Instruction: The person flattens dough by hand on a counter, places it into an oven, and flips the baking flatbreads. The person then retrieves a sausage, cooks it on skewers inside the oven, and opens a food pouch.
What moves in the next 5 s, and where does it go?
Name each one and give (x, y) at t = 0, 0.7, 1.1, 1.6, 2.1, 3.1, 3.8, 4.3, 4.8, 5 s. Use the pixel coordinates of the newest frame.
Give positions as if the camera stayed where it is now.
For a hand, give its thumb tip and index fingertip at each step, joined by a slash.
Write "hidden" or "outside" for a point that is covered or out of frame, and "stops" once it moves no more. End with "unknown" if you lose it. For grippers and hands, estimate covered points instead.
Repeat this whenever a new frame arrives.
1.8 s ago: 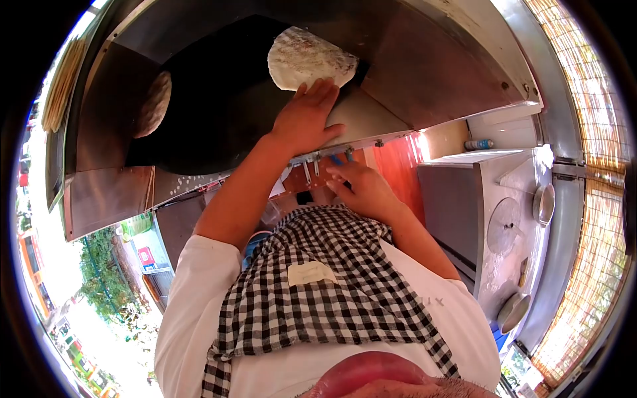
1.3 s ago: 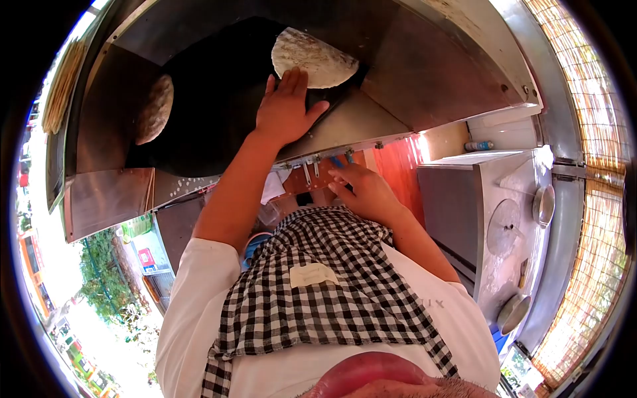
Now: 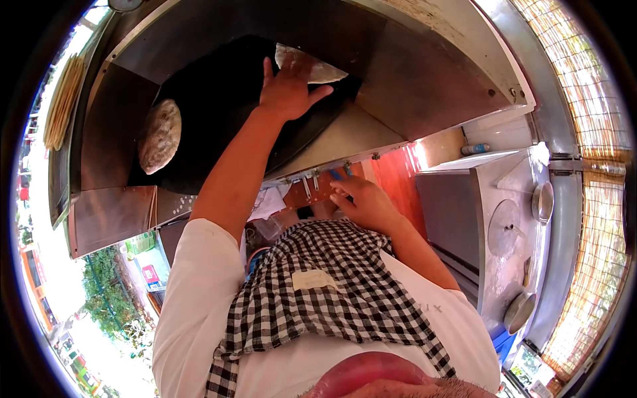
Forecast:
round flatbread: hidden (310, 61) (291, 56) (291, 56) (291, 56) hidden hidden hidden hidden hidden
round flatbread: (159, 135) (159, 135) (159, 135) (162, 147) (233, 118) (284, 88) (270, 82) stops
right hand: (336, 198)/(336, 183) (340, 199)/(340, 184) (340, 194)/(340, 181) (333, 194)/(331, 182) (337, 196)/(336, 183) (339, 198)/(337, 185) (343, 200)/(340, 187) (330, 205)/(326, 192) (290, 225)/(290, 208) (285, 229)/(286, 212)

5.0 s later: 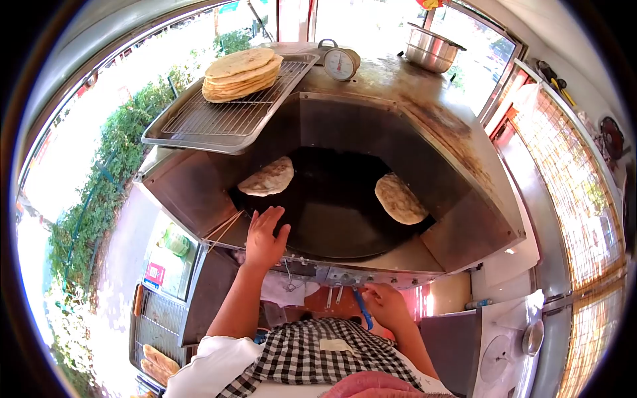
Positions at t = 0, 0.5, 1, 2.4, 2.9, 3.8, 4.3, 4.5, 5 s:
round flatbread: (267, 177) (267, 177) (267, 177) (347, 201) (393, 212) (410, 207) stops
left hand: (286, 226)/(282, 210) (284, 224)/(281, 207) (306, 240)/(301, 221) (358, 210)/(359, 204) (400, 225)/(403, 221) (322, 214)/(313, 232) (315, 231)/(301, 249) (316, 231)/(302, 249) (298, 223)/(294, 221)
right hand: (366, 296)/(368, 286) (366, 297)/(369, 288) (403, 310)/(405, 300) (389, 311)/(391, 302) (400, 325)/(403, 316) (401, 319)/(402, 310) stops

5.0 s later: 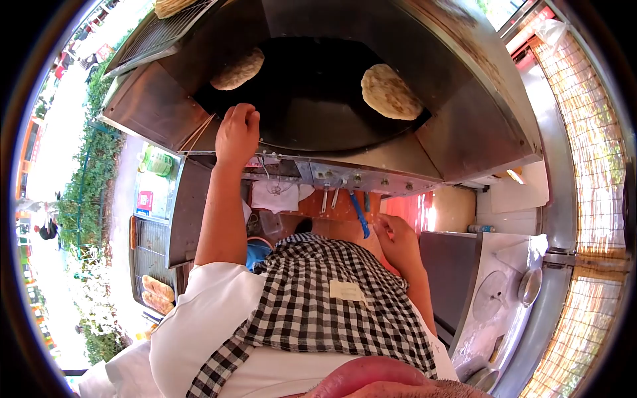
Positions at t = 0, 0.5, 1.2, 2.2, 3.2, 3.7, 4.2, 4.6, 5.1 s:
round flatbread: (238, 69) (237, 70) (247, 76) (286, 120) outside outside outside outside outside
left hand: (255, 113)/(252, 111) (254, 86)/(249, 82) (259, 82)/(255, 84) (278, 151)/(280, 144) outside/(132, 0) outside outside outside outside
right hand: (378, 226)/(381, 216) (375, 221)/(378, 210) (364, 217)/(369, 209) (368, 225)/(372, 216) (350, 208)/(353, 197) (333, 197)/(337, 187) (326, 195)/(330, 186) (322, 193)/(327, 185) (316, 193)/(321, 183)

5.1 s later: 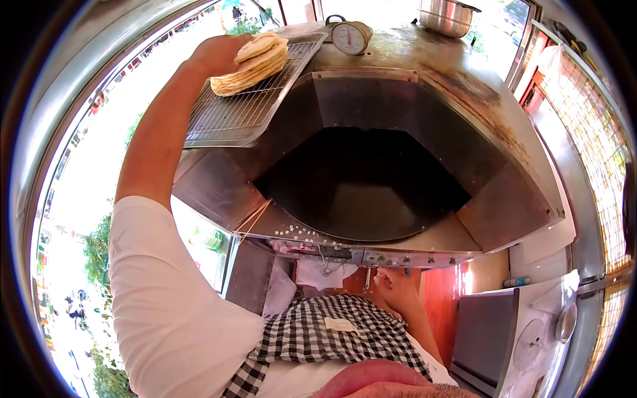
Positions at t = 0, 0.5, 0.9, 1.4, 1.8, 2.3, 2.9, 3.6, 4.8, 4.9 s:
round flatbread: (252, 47) (258, 47) (256, 44) (261, 49) (249, 32) (263, 54) (248, 61) stops
left hand: (232, 60)/(249, 35) (242, 61)/(256, 34) (234, 55)/(251, 30) (244, 64)/(256, 39) (240, 35)/(251, 9) (259, 71)/(269, 35) (242, 62)/(238, 42) (248, 25)/(240, 8) (420, 313)/(423, 302) (417, 315)/(420, 305)
right hand: (378, 280)/(380, 271) (381, 284)/(383, 275) (387, 286)/(390, 277) (385, 284)/(388, 275) (387, 286)/(390, 277) (383, 284)/(386, 276) (384, 284)/(388, 276) (394, 287)/(398, 278) (487, 338)/(486, 336) (487, 343)/(486, 341)

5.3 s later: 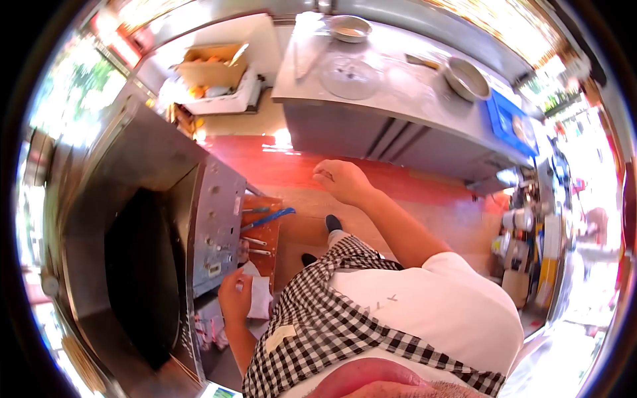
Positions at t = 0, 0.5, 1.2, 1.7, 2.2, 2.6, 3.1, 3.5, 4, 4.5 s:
stainless steel fridge door: (445, 156) (445, 156) (443, 156) (443, 156) (455, 189) (457, 198) (455, 210) (456, 230) (455, 243) (455, 244)
left hand: (249, 278)/(242, 270) (285, 236)/(275, 231) (309, 214)/(301, 209) (296, 175)/(292, 171) (368, 144)/(365, 138) (428, 160)/(426, 155) (427, 167)/(424, 164) (410, 167)/(408, 166) (407, 158)/(405, 156) (411, 155)/(411, 151)
right hand: (319, 178)/(320, 174) (412, 147)/(412, 149) (419, 126)/(424, 127) (420, 143)/(428, 141) (460, 213)/(472, 218) (477, 228)/(485, 233) (484, 232)/(492, 236) (485, 232)/(493, 233) (484, 242)/(492, 245) (485, 245)/(492, 249)

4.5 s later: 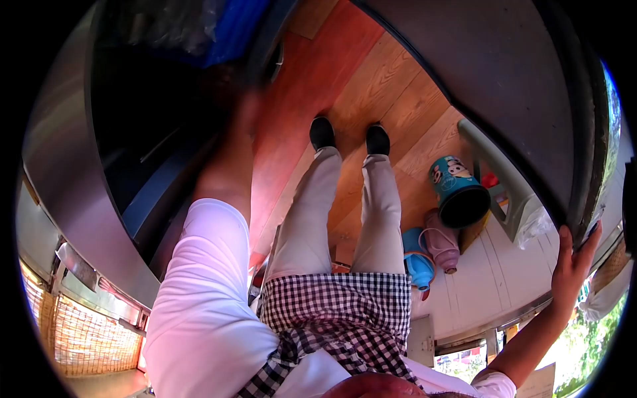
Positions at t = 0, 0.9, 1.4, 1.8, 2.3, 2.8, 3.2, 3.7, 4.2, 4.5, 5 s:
stainless steel fridge door: (498, 85) (503, 83) (504, 79) (508, 75) (507, 71) (507, 74) (511, 73) (508, 70) (510, 71) stops
left hand: (250, 78)/(243, 73) (248, 92)/(244, 93) (256, 81)/(256, 92) (247, 85)/(240, 78) (243, 76)/(245, 78) (242, 73)/(243, 78) (248, 67)/(246, 66) (238, 73)/(240, 76) (249, 76)/(249, 75) (250, 67)/(250, 65) (243, 67)/(244, 63)
right hand: (570, 229)/(591, 214) (575, 231)/(596, 221) (579, 227)/(600, 217) (583, 224)/(604, 216) (582, 224)/(603, 215) (582, 222)/(603, 216) (584, 219)/(604, 214) (583, 218)/(604, 215) (584, 218)/(605, 216) (588, 216)/(609, 215) (587, 213)/(608, 215)

